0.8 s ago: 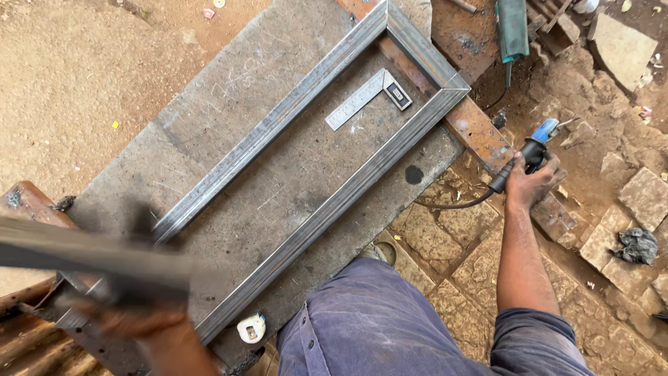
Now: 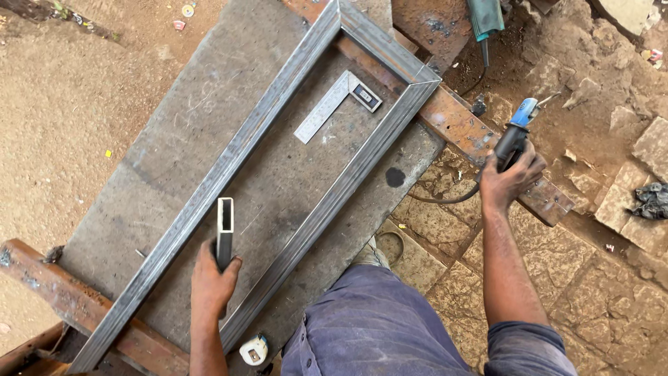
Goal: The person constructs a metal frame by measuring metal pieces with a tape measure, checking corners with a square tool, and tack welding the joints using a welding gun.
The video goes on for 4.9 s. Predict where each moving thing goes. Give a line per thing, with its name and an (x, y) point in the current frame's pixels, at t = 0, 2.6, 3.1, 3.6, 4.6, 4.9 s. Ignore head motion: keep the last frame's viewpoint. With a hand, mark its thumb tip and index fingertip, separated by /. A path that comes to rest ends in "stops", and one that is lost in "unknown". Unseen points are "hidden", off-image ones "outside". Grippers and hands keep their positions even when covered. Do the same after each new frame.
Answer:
short mitred steel tube: (224, 235) outside outside outside outside outside
black and blue welding electrode holder: (510, 143) hidden (12, 371) (62, 346) (109, 239) (91, 263)
left hand: (239, 257)/(214, 238) outside outside outside (138, 375)/(112, 375) (141, 372)/(115, 369)
right hand: (493, 158)/(530, 143) outside outside/(24, 350) (93, 361)/(51, 333) (121, 240)/(96, 223) (187, 345)/(184, 348)

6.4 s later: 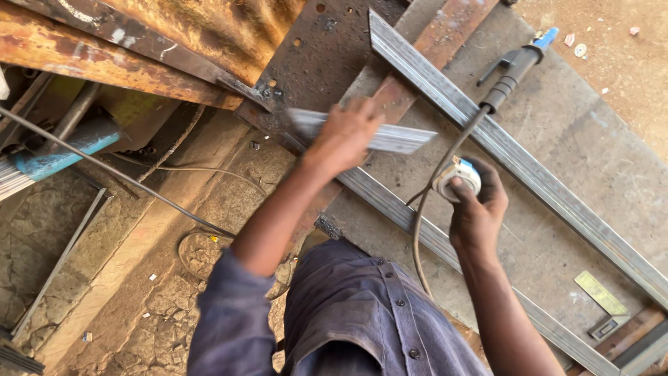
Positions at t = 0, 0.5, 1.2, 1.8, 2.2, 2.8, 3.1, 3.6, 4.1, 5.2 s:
short mitred steel tube: (363, 134) (391, 138) stops
white tape measure: (458, 180) (406, 176) (253, 183) (265, 177) stops
left hand: (358, 140)/(376, 120) (417, 210)/(415, 139) (268, 172)/(258, 173) (273, 164)/(261, 166) (274, 165)/(262, 167) (273, 165)/(262, 167) (274, 165)/(263, 167) (276, 164)/(263, 165) (274, 165)/(261, 167) (275, 164)/(265, 169)
right hand: (456, 180)/(468, 160) (412, 169)/(413, 150) (421, 29)/(412, 44) (335, 180)/(348, 146) (337, 178)/(351, 147) (340, 178)/(351, 147) (341, 177)/(351, 147) (342, 180)/(355, 147) stops

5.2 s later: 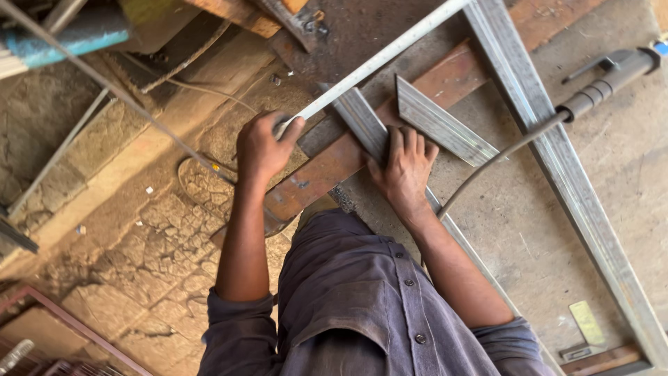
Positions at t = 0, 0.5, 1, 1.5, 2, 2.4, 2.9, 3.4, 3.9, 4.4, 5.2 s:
short mitred steel tube: (446, 127) (437, 121) (445, 132) (416, 121) (394, 22) (400, 29) stops
white tape measure: (280, 129) (297, 155) (336, 173) stops
left hand: (299, 121)/(285, 122) (324, 152)/(305, 124) (358, 180)/(344, 156) (378, 171)/(374, 137) (351, 55)/(350, 30) (358, 60)/(358, 37) (361, 61)/(363, 36) (322, 86)/(327, 66) (320, 87)/(325, 70) (319, 87)/(325, 70) (318, 106)/(315, 83)
right hand: (368, 159)/(395, 126) (442, 145)/(459, 104) (479, 165)/(433, 132) (442, 143)/(416, 107) (403, 29)/(410, 13) (407, 34)/(412, 23) (407, 34)/(412, 25) (409, 34)/(415, 21) stops

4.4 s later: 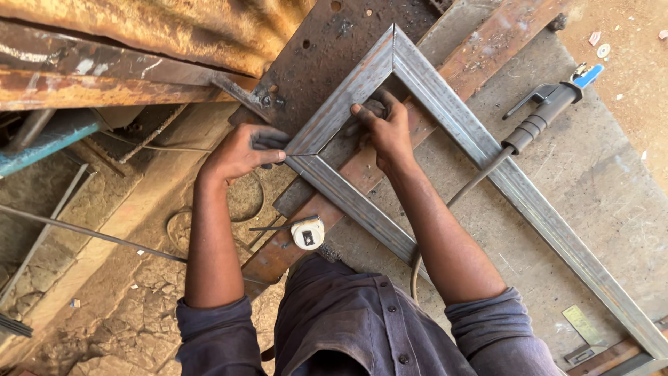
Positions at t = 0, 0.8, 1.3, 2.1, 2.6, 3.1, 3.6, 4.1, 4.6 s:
left hand: (283, 158)/(287, 140) (284, 177)/(278, 156) (295, 118)/(290, 100) (388, 42)/(391, 22) (389, 40)/(385, 18) (388, 62)/(376, 54) (391, 65)/(370, 58) (302, 164)/(290, 118) (309, 159)/(294, 109)

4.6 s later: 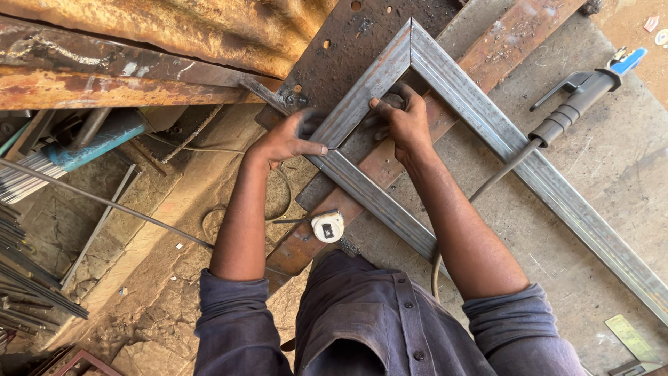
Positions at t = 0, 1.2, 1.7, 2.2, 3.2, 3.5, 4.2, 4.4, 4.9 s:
short mitred steel tube: (366, 91) (372, 77) (351, 77) (315, 123) (367, 96) stops
left hand: (327, 154)/(314, 108) (354, 133)/(341, 93) (340, 131)/(327, 99) (375, 97)/(343, 53) (346, 146)/(329, 105) (350, 148)/(336, 107) (309, 158)/(308, 145) (308, 156)/(308, 143) (301, 158)/(304, 152)
right hand: (374, 100)/(380, 87) (370, 103)/(378, 98) (346, 99)/(360, 90) (381, 91)/(354, 101) (376, 97)/(375, 84) (380, 98)/(379, 88) stops

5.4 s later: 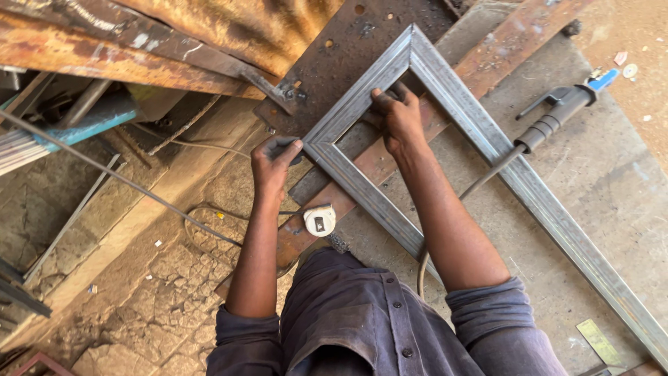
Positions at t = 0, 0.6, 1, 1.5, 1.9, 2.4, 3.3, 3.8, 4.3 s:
short mitred steel tube: (361, 92) (362, 92) (361, 92) (409, 85) (446, 128) stops
white tape measure: (319, 220) (319, 220) (319, 220) (319, 220) (323, 215) (326, 196) (295, 175) stops
left hand: (299, 144)/(296, 140) (297, 143)/(295, 140) (297, 143)/(294, 140) (298, 154)/(293, 147) (343, 227)/(335, 204) (353, 198)/(325, 157) (307, 161)/(296, 165) (303, 165)/(294, 162) (305, 168)/(295, 163)
right hand: (376, 91)/(374, 80) (377, 92)/(377, 79) (376, 92)/(376, 80) (426, 84)/(439, 61) (455, 129)/(485, 99) (336, 179)/(337, 160) (349, 202)/(366, 166) stops

